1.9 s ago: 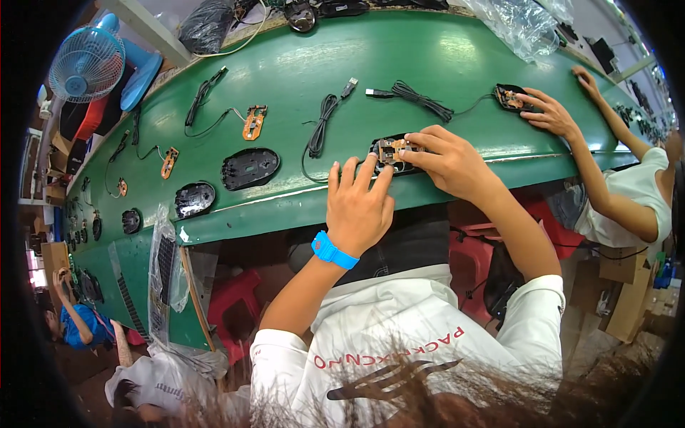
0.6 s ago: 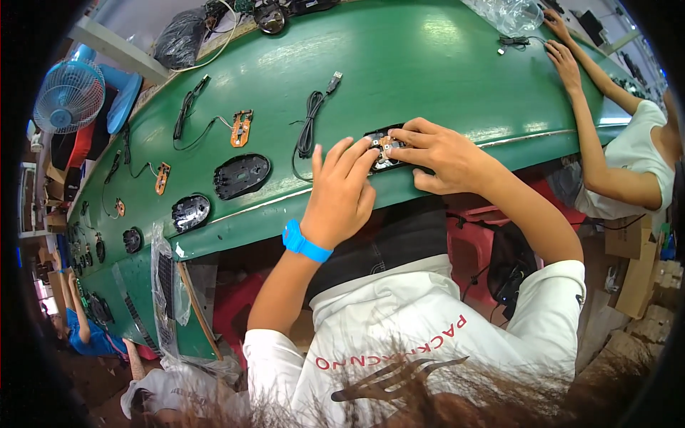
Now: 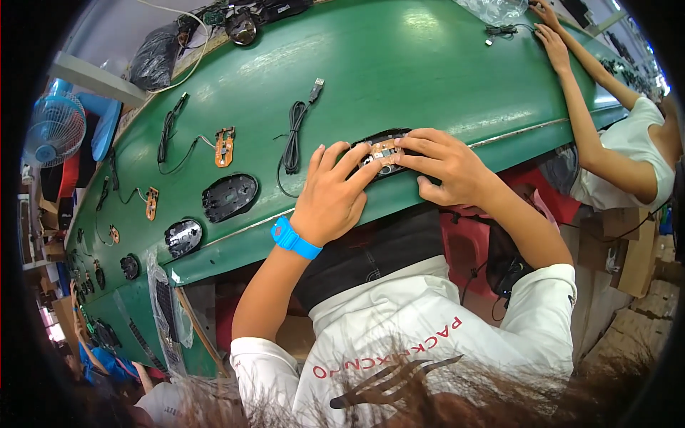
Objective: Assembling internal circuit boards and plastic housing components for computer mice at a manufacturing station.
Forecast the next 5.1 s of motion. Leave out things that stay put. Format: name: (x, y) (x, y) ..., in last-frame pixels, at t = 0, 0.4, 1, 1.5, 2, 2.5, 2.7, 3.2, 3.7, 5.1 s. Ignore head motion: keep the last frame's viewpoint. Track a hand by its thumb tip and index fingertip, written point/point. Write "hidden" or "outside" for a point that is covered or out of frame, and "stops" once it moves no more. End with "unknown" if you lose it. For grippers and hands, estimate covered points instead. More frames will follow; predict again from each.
black mouse bottom shell: (384, 152) (383, 150) (387, 148) (390, 148) (398, 145) (394, 148) (396, 146) (388, 150) stops
left hand: (353, 187)/(383, 159) (356, 190)/(382, 162) (352, 186)/(382, 159) (357, 185)/(383, 158) (360, 174)/(384, 150) (248, 226)/(250, 210) (243, 227)/(245, 218) (232, 237)/(234, 229) (245, 237)/(243, 227) (230, 226)/(199, 201)
right hand: (423, 177)/(397, 159) (419, 178)/(399, 153) (414, 174)/(405, 156) (405, 185)/(395, 161) (417, 163)/(411, 138) (413, 152)/(409, 132) (415, 151)/(410, 132) (478, 41)/(487, 24) (477, 27)/(484, 17) (480, 16)/(472, 8)

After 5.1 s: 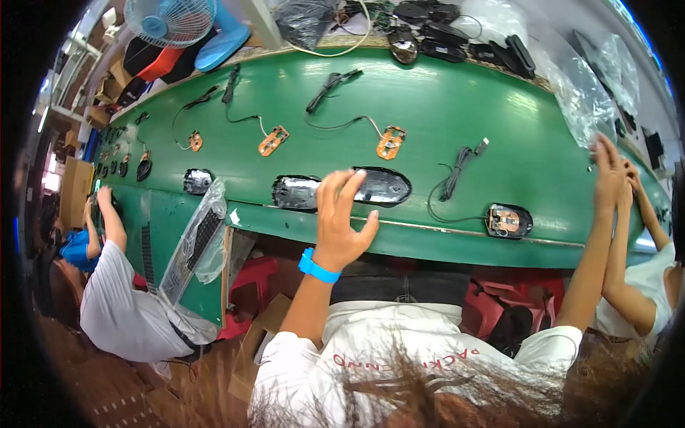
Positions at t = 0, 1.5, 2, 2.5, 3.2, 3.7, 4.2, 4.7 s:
orange circuit board with USB cable: (391, 142) (391, 142) (393, 138) (405, 137) (402, 196) (410, 195) stops
black mouse bottom shell: (377, 186) (390, 194) (390, 197) (390, 197) (389, 197) (394, 195) (402, 196) (405, 195)
left hand: (365, 208)/(360, 175) (379, 209)/(382, 185) (368, 124)/(375, 103) (359, 149)/(361, 140) (354, 193)/(355, 190) (361, 195)/(363, 195) (374, 217)/(381, 202) (380, 223)/(392, 201)
right hand: (597, 146)/(594, 135) (458, 191)/(462, 185) (387, 143)/(408, 124) (404, 150)/(415, 127) (410, 206)/(411, 180) (416, 202)/(420, 181) (417, 213)/(417, 193) (428, 208)/(426, 192)

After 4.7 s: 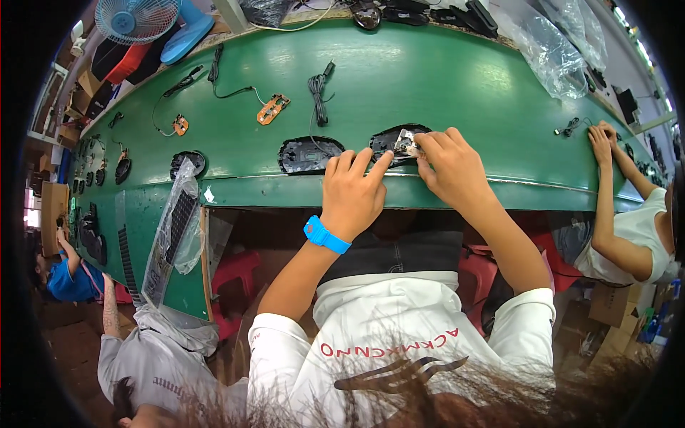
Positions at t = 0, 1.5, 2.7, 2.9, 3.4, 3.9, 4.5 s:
orange circuit board with USB cable: (407, 144) (400, 149) (406, 148) (405, 147) (419, 144) (424, 139) (432, 138)
black mouse bottom shell: (399, 144) (405, 147) (408, 147) (408, 146) (418, 140) (422, 141) (427, 142)
left hand: (376, 181)/(387, 154) (384, 187)/(395, 162) (371, 187)/(393, 166) (373, 186)/(394, 166) (401, 157)/(406, 147) (402, 160)/(405, 154) (403, 162)/(408, 156)
right hand: (423, 158)/(419, 141) (426, 158)/(403, 150) (430, 171)/(410, 154) (432, 171)/(409, 153) (432, 169)/(411, 152) (442, 165)/(429, 147) (444, 163)/(437, 146)

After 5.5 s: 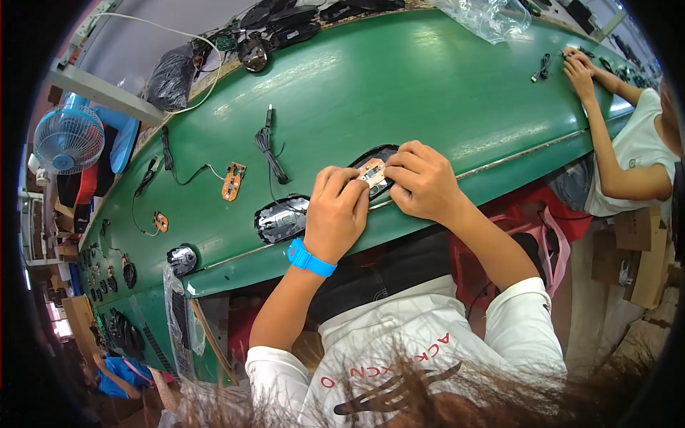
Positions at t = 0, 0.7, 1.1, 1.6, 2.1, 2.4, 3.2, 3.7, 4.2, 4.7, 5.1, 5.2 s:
black mouse bottom shell: (284, 219) (284, 219) (284, 219) (284, 219) (284, 219) (284, 219) (290, 221) (295, 220) (295, 216) (303, 207) stops
small clear plastic lens: hidden hidden hidden hidden hidden hidden hidden hidden (479, 57) (407, 151) (322, 195) (326, 194)
left hand: (365, 190)/(364, 186) (366, 193)/(368, 185) (368, 191)/(368, 183) (364, 197)/(368, 181) (364, 191)/(367, 152) (262, 245)/(242, 220) (287, 239)/(247, 209) (300, 239)/(264, 202) (293, 242)/(261, 205) (303, 227)/(280, 189) (310, 226)/(290, 189) (312, 228)/(299, 192)
right hand: (400, 180)/(390, 172) (410, 183)/(395, 173) (403, 183)/(390, 170) (400, 188)/(382, 181) (449, 159)/(437, 144) (462, 57)/(456, 41) (469, 40)/(470, 39) (502, 47)/(505, 45) (478, 64)/(471, 51) (409, 152)/(405, 145) (325, 198)/(320, 193) (332, 194)/(327, 189)

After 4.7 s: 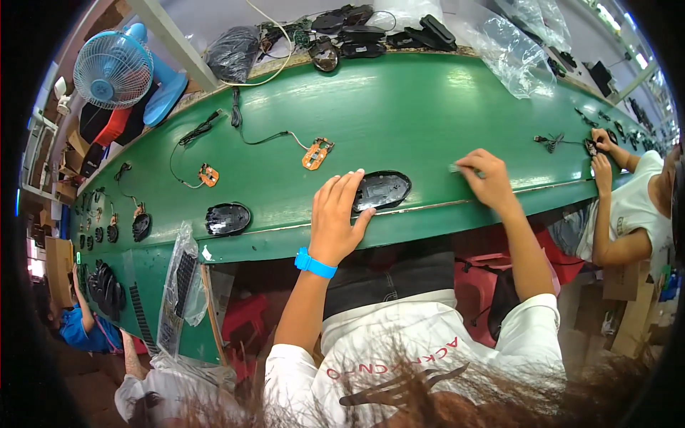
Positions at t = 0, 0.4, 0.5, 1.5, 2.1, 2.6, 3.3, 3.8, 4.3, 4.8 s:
orange circuit board with USB cable: (317, 153) (317, 153) (317, 153) (317, 153) (329, 152) (335, 147) (415, 179) (410, 178) (411, 178) (417, 177)
black mouse bottom shell: (380, 192) (381, 193) (382, 193) (395, 190) stops
small clear plastic lens: (455, 168) (382, 190) (386, 189) (386, 189) hidden hidden hidden hidden hidden hidden
left hand: (368, 211)/(361, 173) (375, 211)/(370, 175) (377, 213)/(377, 179) (298, 157)/(308, 134) (311, 159)/(313, 154) (300, 166)/(305, 151) (359, 199)/(359, 193) (362, 191)/(359, 191) (366, 188)/(360, 187) (364, 188)/(359, 184)
right hand: (461, 168)/(459, 162) (392, 190)/(388, 185) (400, 188)/(396, 183) (441, 170)/(439, 164) (327, 166)/(343, 141) (344, 160)/(349, 143) (426, 188)/(425, 165) stops

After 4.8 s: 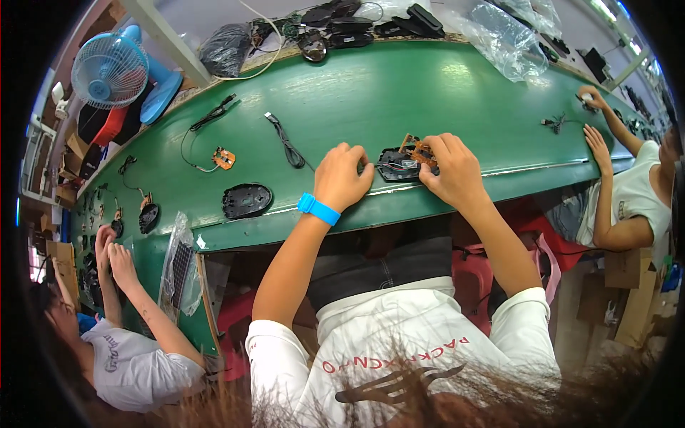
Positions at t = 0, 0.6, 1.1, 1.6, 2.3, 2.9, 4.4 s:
orange circuit board with USB cable: (420, 153) (414, 163) (412, 168) (409, 154) (423, 159) (419, 162) (433, 161)
black mouse bottom shell: (402, 164) (406, 163) (416, 163) (409, 166) (412, 165) (418, 163) (437, 158)
left hand: (366, 169)/(362, 165) (387, 192)/(387, 163) (389, 192)/(390, 159) (392, 189)/(394, 155) (401, 194)/(407, 171) (406, 195)/(410, 173) (405, 196)/(415, 168)
right hand: (428, 165)/(428, 145) (423, 177)/(424, 160) (423, 186)/(426, 167) (418, 170)/(423, 153) (436, 172)/(432, 155) (436, 178)/(422, 168) (452, 179)/(434, 167)

